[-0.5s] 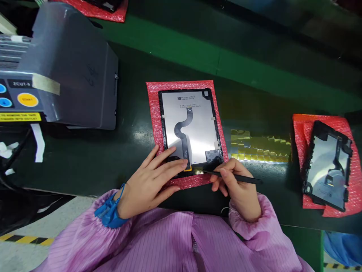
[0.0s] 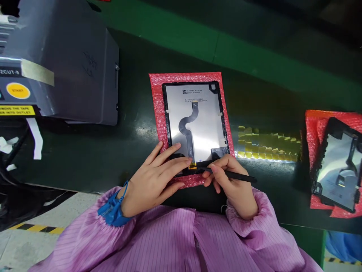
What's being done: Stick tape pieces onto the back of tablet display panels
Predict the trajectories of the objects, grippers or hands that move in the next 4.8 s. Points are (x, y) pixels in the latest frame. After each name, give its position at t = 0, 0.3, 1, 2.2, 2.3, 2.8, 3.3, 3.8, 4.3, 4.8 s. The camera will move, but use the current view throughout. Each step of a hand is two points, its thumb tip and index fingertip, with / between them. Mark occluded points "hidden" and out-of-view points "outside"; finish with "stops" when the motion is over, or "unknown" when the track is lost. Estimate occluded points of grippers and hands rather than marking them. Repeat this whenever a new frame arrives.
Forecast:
black tweezers: (231, 175) (230, 175) (231, 176) (243, 183) (245, 185) (245, 178) (213, 144) (200, 123) (198, 116) (260, 131)
white tape strip: (36, 139) (36, 139) (36, 139) (36, 139) (36, 139) (182, 172) (187, 159) (171, 131) (173, 129) (178, 131)
left hand: (183, 180)/(190, 163) (184, 180)/(190, 163) (182, 179)/(191, 163) (185, 186)/(193, 166) (110, 177)/(132, 150) (173, 216)/(189, 189) (184, 186)/(197, 174) (167, 159)/(179, 152) (172, 154)/(181, 143) (179, 179)/(196, 164)
right hand: (210, 166)/(213, 175) (209, 168)/(213, 175) (209, 168)/(212, 176) (226, 172)/(223, 171) (232, 172)/(226, 168) (212, 183)/(228, 178) (181, 165)/(209, 147) (172, 130)/(197, 127) (172, 121)/(192, 115) (246, 127)/(254, 123)

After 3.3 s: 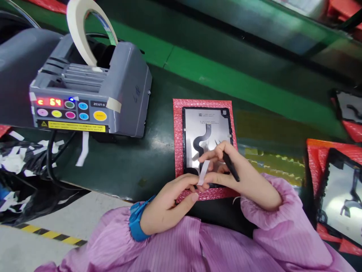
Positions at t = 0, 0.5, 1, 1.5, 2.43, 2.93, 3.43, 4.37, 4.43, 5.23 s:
black tweezers: (228, 162) (216, 143) (214, 136) (267, 153) (361, 104) hidden hidden (273, 176) (283, 182) (288, 167)
tablet display panel: (208, 144) (208, 144) (208, 144) (209, 144) (210, 20) outside stops
red bubble-wrap sleeve: (205, 148) (205, 148) (205, 148) (207, 147) (212, 24) outside stops
tablet display panel: (349, 107) (349, 107) (349, 107) (349, 107) (335, 84) hidden hidden (221, 172) (227, 171) (207, 163)
red bubble-wrap sleeve: (352, 128) (352, 128) (352, 128) (352, 128) (334, 100) (331, 89) (322, 56) (191, 157) (191, 161) (208, 168)
white tape strip: (203, 172) (188, 146) (189, 144) (193, 145) (210, 30) (173, 1) stops
left hand: (201, 196)/(211, 187) (185, 171)/(195, 166) (187, 166)/(195, 157) (189, 190)/(208, 178) (228, 74)/(230, 55) (242, 82)/(255, 67) (343, 129)/(313, 111) (199, 162)/(200, 147) (198, 155)/(197, 144) (198, 135)/(190, 129)
right hand: (201, 177)/(224, 164) (192, 147)/(212, 145) (191, 138)/(208, 135) (253, 148)/(261, 145) (350, 105)/(342, 108) unknown

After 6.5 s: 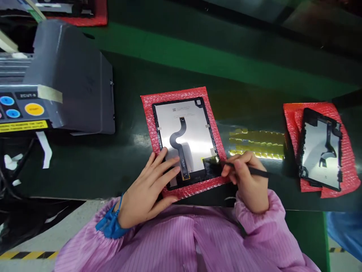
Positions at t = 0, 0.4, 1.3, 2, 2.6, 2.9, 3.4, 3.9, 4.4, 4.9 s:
black tweezers: (243, 168) (219, 184) (219, 181) (232, 181) (225, 178) (216, 170) (188, 139) (208, 107) (242, 132) (322, 190)
tablet display panel: (187, 142) (187, 142) (187, 142) (187, 142) (187, 142) (187, 142) (187, 142) (184, 142) (166, 60) outside
red bubble-wrap sleeve: (184, 145) (184, 145) (184, 145) (184, 145) (184, 145) (184, 145) (184, 145) (181, 144) (164, 65) outside
white tape strip: (45, 150) (45, 150) (45, 150) (45, 150) (155, 172) (180, 186) (163, 145) (168, 146) (144, 78) (115, 35)
small yellow tape piece: (207, 162) (186, 178) stops
left hand: (175, 193)/(183, 168) (168, 190)/(179, 179) (172, 191)/(182, 179) (148, 192)/(164, 169) (157, 195)/(172, 182) (187, 205)/(205, 188) (170, 172)/(176, 161) (186, 206)/(195, 181) (180, 102)/(177, 85) (285, 128)/(282, 121)
right hand: (234, 159)/(235, 169) (197, 179)/(202, 185) (196, 176)/(201, 184) (217, 173)/(217, 176) (203, 178)/(207, 175) (177, 176)/(203, 170) (166, 146)/(184, 142) (191, 104)/(202, 102) (235, 125)/(238, 123) (299, 175)/(304, 183)

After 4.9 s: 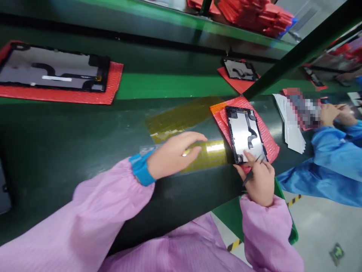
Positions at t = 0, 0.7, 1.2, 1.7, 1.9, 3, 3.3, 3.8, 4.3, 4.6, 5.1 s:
black tweezers: (252, 171) (282, 136) (255, 175) (153, 162) (185, 163) (222, 152) (223, 153) (207, 163) (206, 163) (202, 166) (145, 195)
tablet display panel: (247, 135) (220, 137) (155, 156) (60, 183) (118, 174) hidden hidden (113, 156) (111, 153) (113, 156) (114, 159)
red bubble-wrap sleeve: (250, 134) (257, 140) (211, 119) (138, 148) (124, 162) (124, 162) (124, 162) (124, 162) (124, 162) (120, 162) (117, 166)
small yellow tape piece: hidden hidden hidden hidden hidden hidden hidden (187, 156) (184, 158) (176, 164) (110, 199)
left hand: (199, 139)/(200, 132) (214, 154)/(209, 131) unknown
right hand: (236, 165)/(242, 169) (273, 126)/(277, 126) (234, 167)/(239, 171) (136, 160)/(147, 157) (173, 159)/(177, 155) (213, 149)/(212, 148) (213, 151)/(210, 151) (190, 158)/(195, 159) (188, 159)/(193, 161) (185, 161)/(193, 166) (120, 199)/(135, 198)

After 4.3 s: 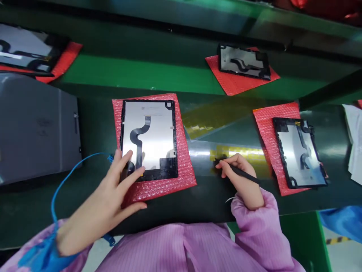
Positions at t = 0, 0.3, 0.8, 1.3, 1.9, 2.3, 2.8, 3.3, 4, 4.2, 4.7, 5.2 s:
black tweezers: (240, 172) (238, 176) (175, 190) (173, 191) (173, 191) (186, 190) (184, 202) (161, 188) (153, 143) (149, 137) (178, 70) (196, 8)
tablet display panel: (149, 140) (149, 143) (149, 146) (149, 146) (149, 146) (149, 146) (149, 146) (149, 146) (149, 146) (149, 146) (150, 147) (111, 75)
red bubble-wrap sleeve: (154, 148) (154, 150) (151, 153) (151, 153) (151, 153) (151, 153) (151, 153) (151, 153) (151, 153) (151, 153) (156, 153) (122, 82)
tablet display panel: (244, 62) (244, 62) (244, 62) (244, 62) (244, 62) (244, 62) (244, 62) (244, 62) (244, 62) (244, 62) (168, 54) (165, 11)
red bubble-wrap sleeve: (242, 73) (242, 73) (242, 73) (242, 73) (242, 73) (242, 73) (242, 73) (242, 73) (242, 73) (242, 73) (170, 69) (172, 50)
white tape strip: outside outside outside outside outside outside outside (134, 191) (132, 153) (137, 152) (139, 148) (106, 86)
small yellow tape piece: (214, 160) (206, 165) (143, 183) (145, 181) stops
left hand: (145, 198)/(148, 169) (150, 201)/(153, 183) (134, 202)/(137, 183) (136, 199)/(139, 180) (135, 199)/(148, 187) (143, 194)/(155, 182) outside/(16, 223) (131, 205)/(142, 191) (129, 171)/(138, 157) (133, 171)/(139, 157) (158, 196)/(164, 171) (150, 97)/(139, 79)
right hand: (219, 163)/(223, 166) (218, 165)/(225, 172) (152, 187)/(164, 189) (151, 186)/(161, 188) (151, 186)/(160, 188) (165, 179)/(173, 182) (169, 186)/(165, 183) (120, 190)/(154, 172) (132, 149)/(149, 138) (129, 145)/(148, 130) (181, 77)/(173, 72) (194, 18)/outside

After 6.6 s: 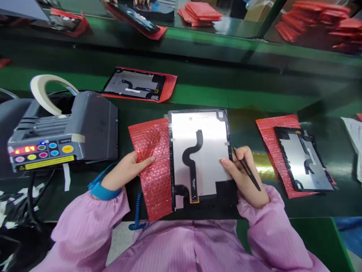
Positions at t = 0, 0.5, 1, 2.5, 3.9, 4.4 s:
black tweezers: (247, 168) (244, 166) (253, 172) (203, 182) (212, 177) (210, 181)
tablet display panel: (201, 162) (173, 154) stops
red bubble-wrap sleeve: (154, 165) (172, 163) stops
small yellow tape piece: hidden hidden (230, 161) (180, 182) (185, 184) (185, 184)
right hand: (218, 161)/(232, 162) (231, 158)/(231, 161) (236, 163)/(245, 164) (187, 180)/(196, 185) (196, 172)/(204, 177) (195, 175)/(198, 177)

